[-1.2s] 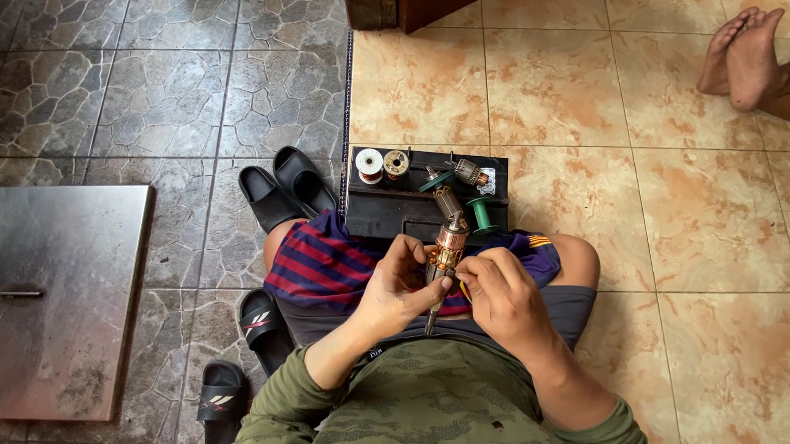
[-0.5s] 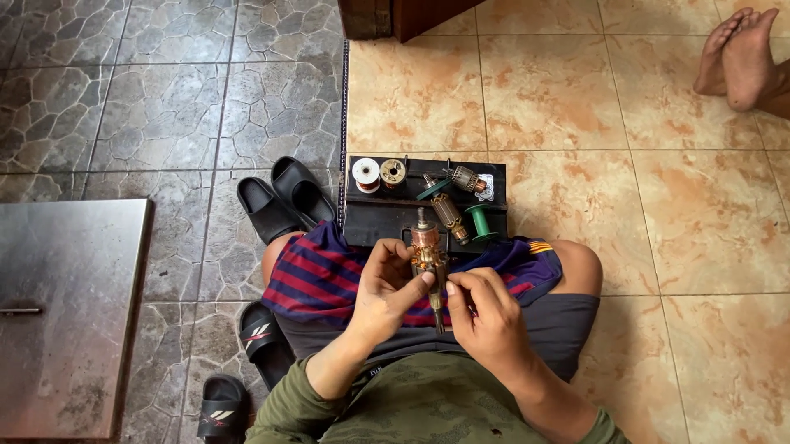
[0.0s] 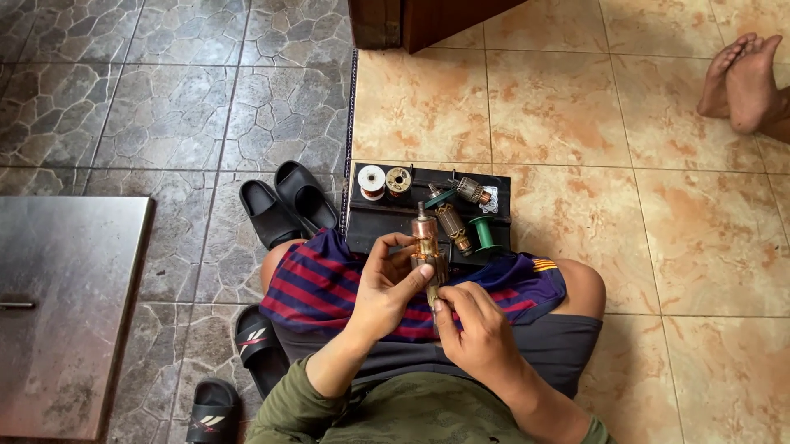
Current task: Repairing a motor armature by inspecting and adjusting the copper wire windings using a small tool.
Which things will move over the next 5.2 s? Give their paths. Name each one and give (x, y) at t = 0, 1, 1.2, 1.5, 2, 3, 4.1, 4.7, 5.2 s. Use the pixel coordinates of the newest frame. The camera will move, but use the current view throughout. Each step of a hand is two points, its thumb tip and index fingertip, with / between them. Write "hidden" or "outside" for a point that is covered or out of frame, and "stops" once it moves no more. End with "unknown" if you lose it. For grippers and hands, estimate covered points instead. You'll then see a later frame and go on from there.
copper-wound motor armature: (428, 257) (438, 267) (430, 261) (417, 245) (434, 263) (429, 258) (434, 264) (432, 259) (437, 268)
left hand: (427, 270)/(413, 245) (436, 278)/(428, 249) (430, 270)/(418, 242) (414, 254)/(404, 231) (434, 274)/(429, 247) (429, 272)/(418, 246) (437, 273)/(431, 246) (437, 265)/(424, 239) (446, 280)/(436, 251)
right hand: (441, 302)/(439, 297) (462, 278)/(462, 272) (451, 281)/(451, 271) (434, 304)/(436, 288) (451, 279)/(449, 273) (455, 283)/(451, 281) (454, 286)/(450, 283) (444, 290)/(441, 289) (455, 274)/(449, 272)

